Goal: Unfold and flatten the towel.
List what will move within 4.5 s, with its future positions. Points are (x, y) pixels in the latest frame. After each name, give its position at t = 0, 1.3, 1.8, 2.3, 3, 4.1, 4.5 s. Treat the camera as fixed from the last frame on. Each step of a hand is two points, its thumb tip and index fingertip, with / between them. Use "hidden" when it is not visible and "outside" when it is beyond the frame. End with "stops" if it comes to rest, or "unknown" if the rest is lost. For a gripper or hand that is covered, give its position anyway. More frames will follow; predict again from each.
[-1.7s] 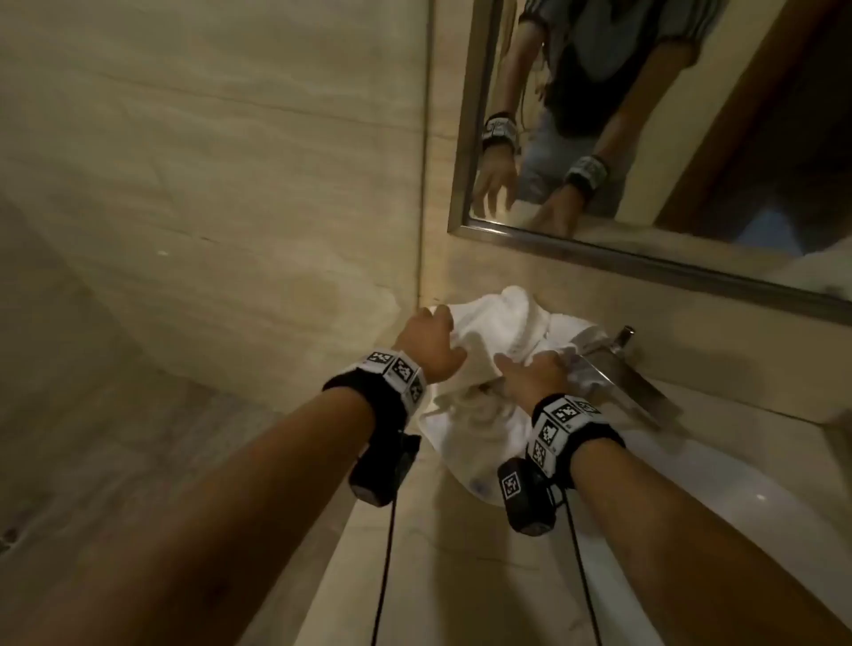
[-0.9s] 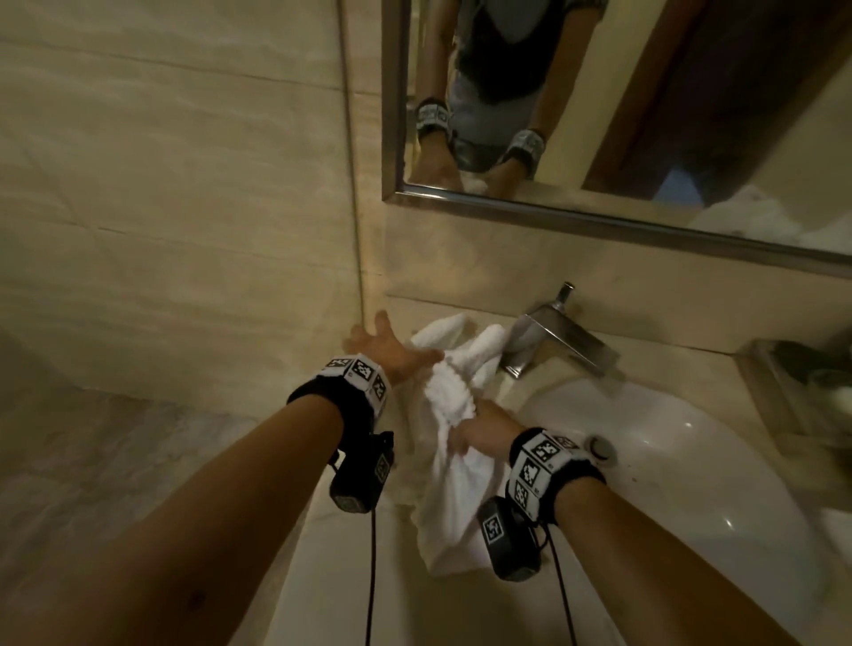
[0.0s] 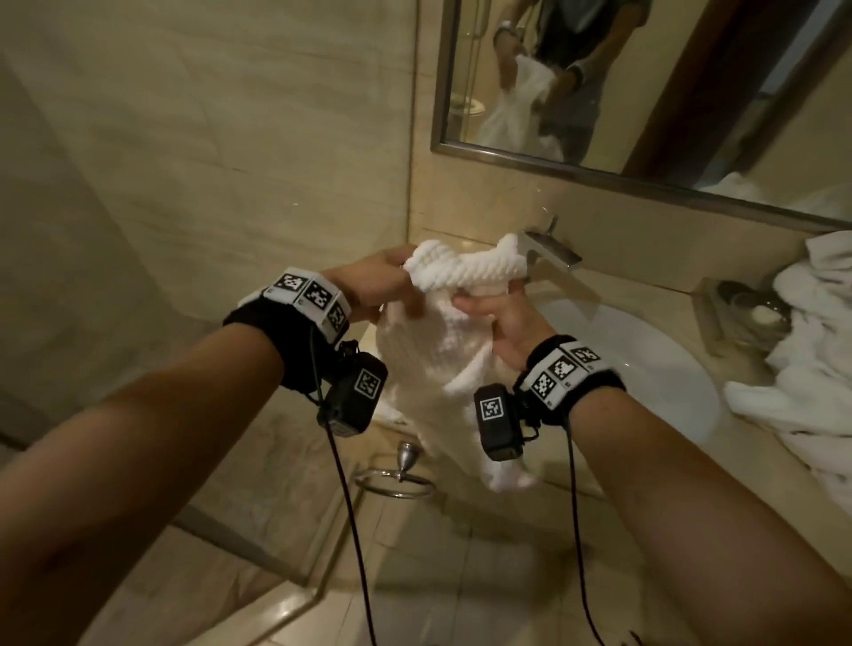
white textured towel: (446, 353) (361, 496) (391, 432) (426, 391) (418, 365) (416, 421) (414, 418)
left hand: (415, 318)/(443, 278) (386, 372)/(348, 363) (316, 319)/(324, 318) (401, 256)/(417, 257) (383, 249)/(367, 248) (382, 359)/(382, 351) (389, 354)/(383, 351)
right hand: (443, 305)/(463, 271) (459, 337)/(464, 312) (516, 338)/(518, 331) (538, 301)/(534, 298) (474, 287)/(473, 288) (439, 381)/(451, 365) (435, 381)/(449, 383)

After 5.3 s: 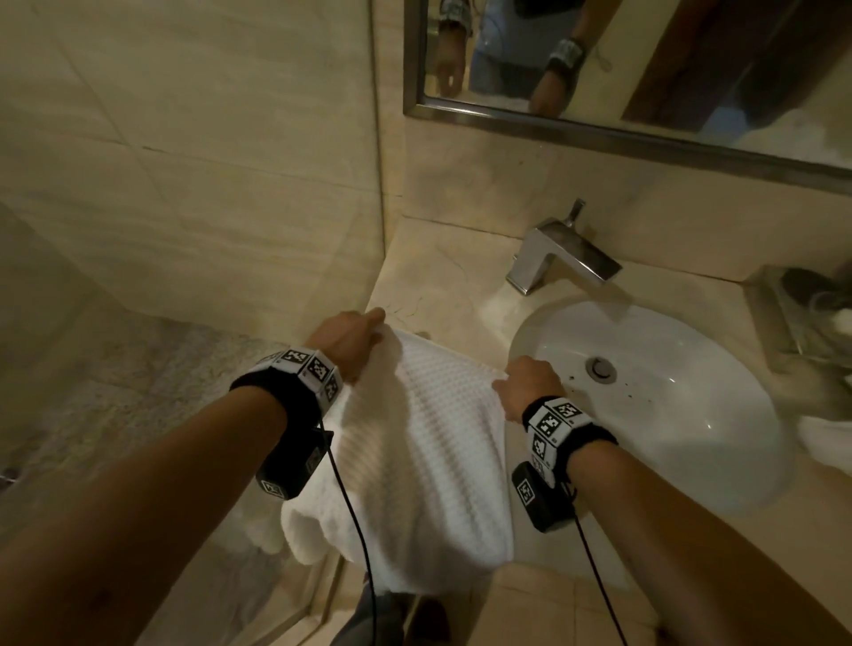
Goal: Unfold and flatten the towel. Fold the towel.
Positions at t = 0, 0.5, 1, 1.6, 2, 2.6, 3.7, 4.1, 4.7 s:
white textured towel: (419, 466) (426, 380) (431, 340) (436, 339) (435, 336) (419, 347) (411, 329) (405, 331) (411, 337)
left hand: (378, 335)/(373, 330) (396, 217)/(395, 210) (409, 222)/(413, 204) (400, 237)/(393, 239) (402, 207)/(397, 201) (387, 234)/(383, 259) (403, 231)/(398, 218) (405, 229)/(398, 227) (398, 234)/(384, 230)
right hand: (500, 381)/(505, 388) (522, 251)/(526, 243) (487, 254)/(520, 232) (449, 263)/(467, 241) (447, 264)/(465, 241) (412, 255)/(428, 225) (399, 246)/(409, 220) (392, 246)/(409, 209) (381, 246)/(407, 215)

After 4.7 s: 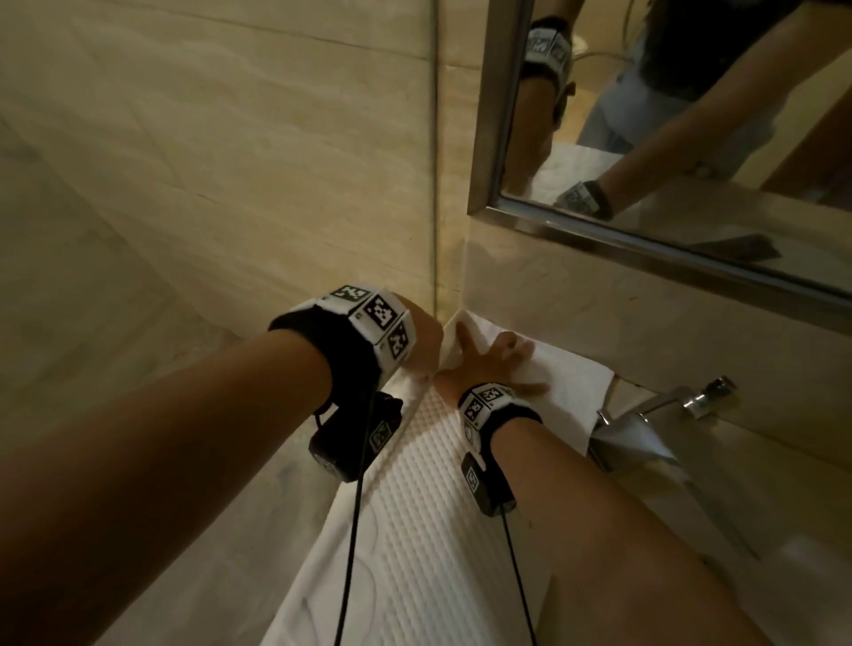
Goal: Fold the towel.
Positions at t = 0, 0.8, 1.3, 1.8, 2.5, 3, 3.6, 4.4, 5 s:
white textured towel: (426, 519) (439, 516) (453, 537) (457, 490) (455, 486) (462, 487) (463, 487) (459, 485) (438, 542)
left hand: (431, 378)/(417, 360) (519, 310)/(503, 335) (528, 334)/(532, 350) (481, 347)/(452, 316) (447, 327)/(440, 313) (452, 327)/(445, 317) (464, 326)/(436, 313) (482, 334)/(467, 325) (428, 404)/(433, 384)
right hand: (416, 365)/(461, 320) (504, 360)/(522, 339) (526, 379)/(521, 357) (573, 374)/(582, 376) (578, 383)/(607, 386) (578, 374)/(587, 374) (580, 375)/(589, 382) (587, 384)/(616, 379) (446, 459)/(457, 410)

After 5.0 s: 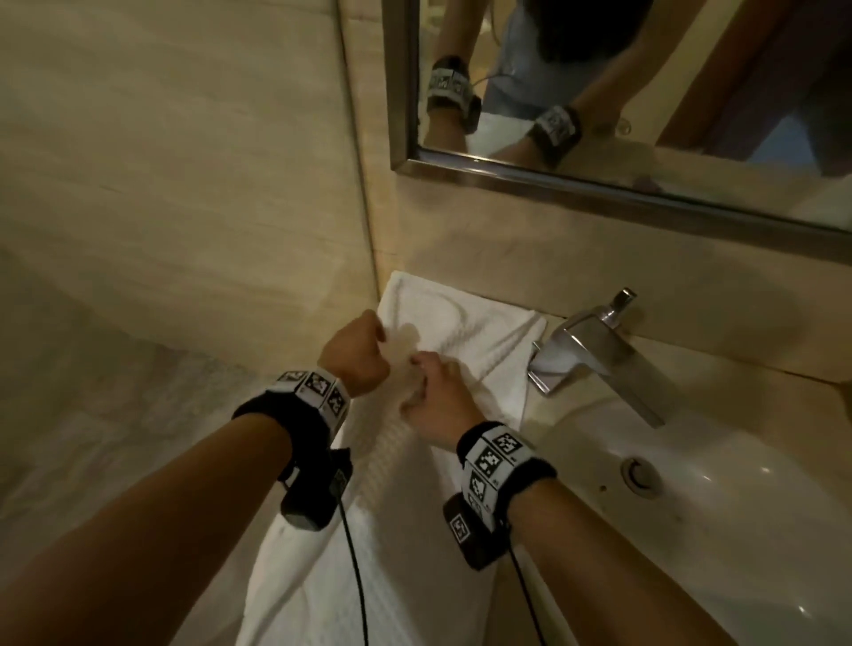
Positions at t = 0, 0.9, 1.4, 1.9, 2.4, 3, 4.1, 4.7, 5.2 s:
white textured towel: (406, 480) (370, 557) (363, 591) (364, 611) outside outside outside outside (379, 642)
left hand: (380, 356)/(382, 339) (330, 522)/(304, 476) (260, 577)/(256, 566) outside/(258, 645) outside outside outside outside (250, 639)/(241, 624)
right hand: (404, 404)/(408, 361) (415, 447)/(419, 391) (405, 477)/(446, 449) (379, 608)/(391, 592) outside outside outside outside outside

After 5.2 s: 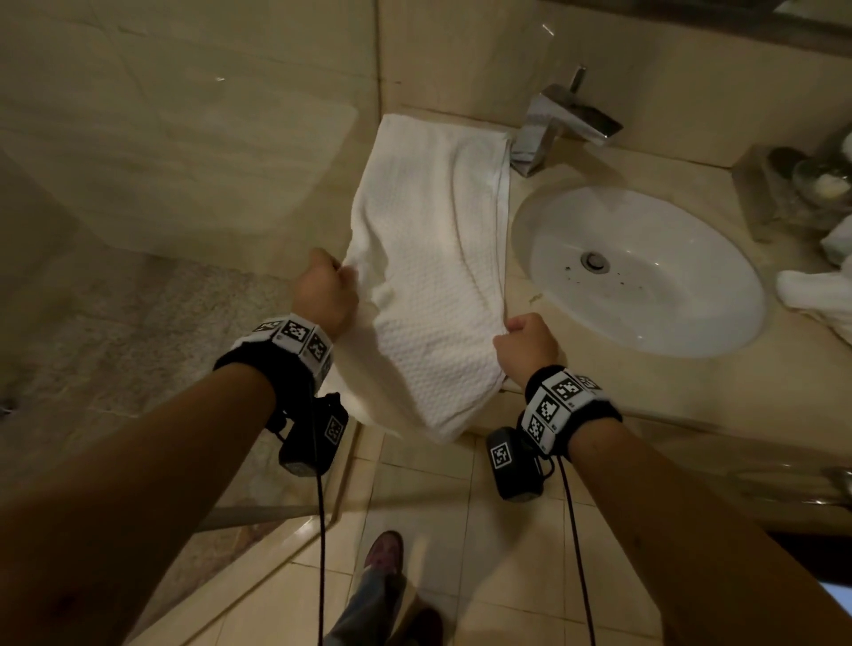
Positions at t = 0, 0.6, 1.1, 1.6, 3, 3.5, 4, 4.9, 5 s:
white textured towel: (429, 280) (423, 287) (418, 301) (423, 276) (432, 234) (430, 218) (432, 216) (434, 258) (429, 263)
left hand: (346, 266)/(333, 274) (331, 306)/(330, 295) (335, 313)/(310, 322) (359, 246)/(337, 252) (389, 119)/(369, 121) (396, 110)/(386, 109) (406, 107)/(396, 91) (371, 277)/(334, 264) (369, 299)/(323, 284)
right hand: (503, 337)/(510, 322) (501, 336)/(507, 335) (483, 324)/(500, 333) (473, 269)/(497, 268) (488, 153)/(494, 129) (487, 138)/(498, 128) (488, 122)/(496, 108) (475, 290)/(468, 287) (477, 313)/(470, 302)

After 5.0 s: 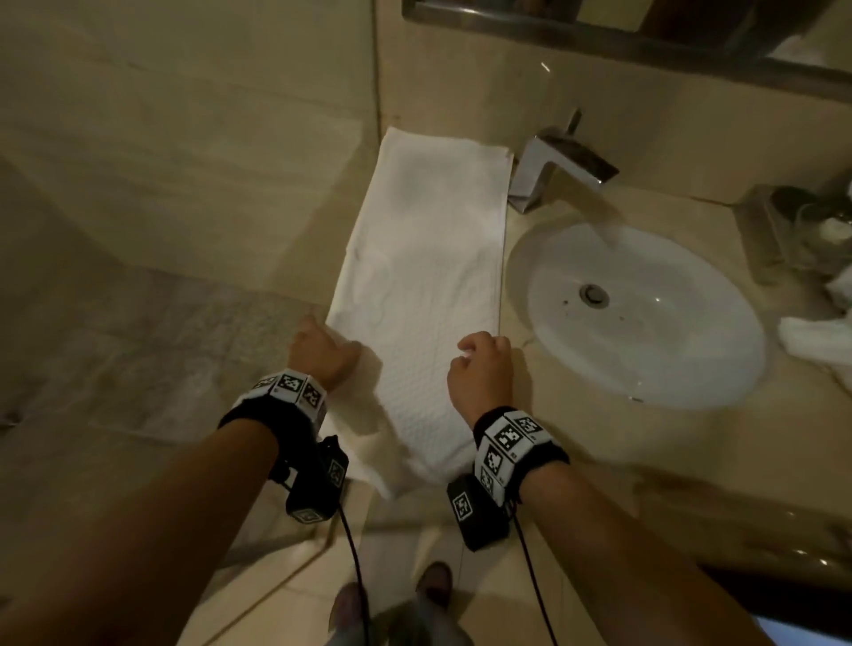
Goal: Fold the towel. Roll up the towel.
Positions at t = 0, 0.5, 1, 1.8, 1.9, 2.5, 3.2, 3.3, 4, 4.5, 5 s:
white textured towel: (419, 306) (408, 322) (410, 335) (409, 355) (410, 357) (410, 361) (408, 362) (406, 365) (401, 372) (404, 355) (404, 355)
left hand: (357, 341)/(313, 323) (342, 409)/(321, 416) (333, 501)/(343, 470) (321, 495)/(331, 494) (320, 487)/(330, 498) (321, 483)/(328, 493) (322, 497)/(317, 491) (321, 499)/(302, 489) (286, 577)/(309, 554) (299, 520)/(300, 528) (307, 517)/(304, 519)
right hand: (466, 359)/(460, 346) (451, 452)/(439, 454) (442, 481)/(465, 455) (437, 502)/(445, 479) (438, 497)/(441, 491) (433, 506)/(441, 494) (446, 514)/(448, 522) (453, 519)/(456, 524) (455, 585)/(455, 555) (455, 539)/(461, 536) (454, 546)/(450, 531)

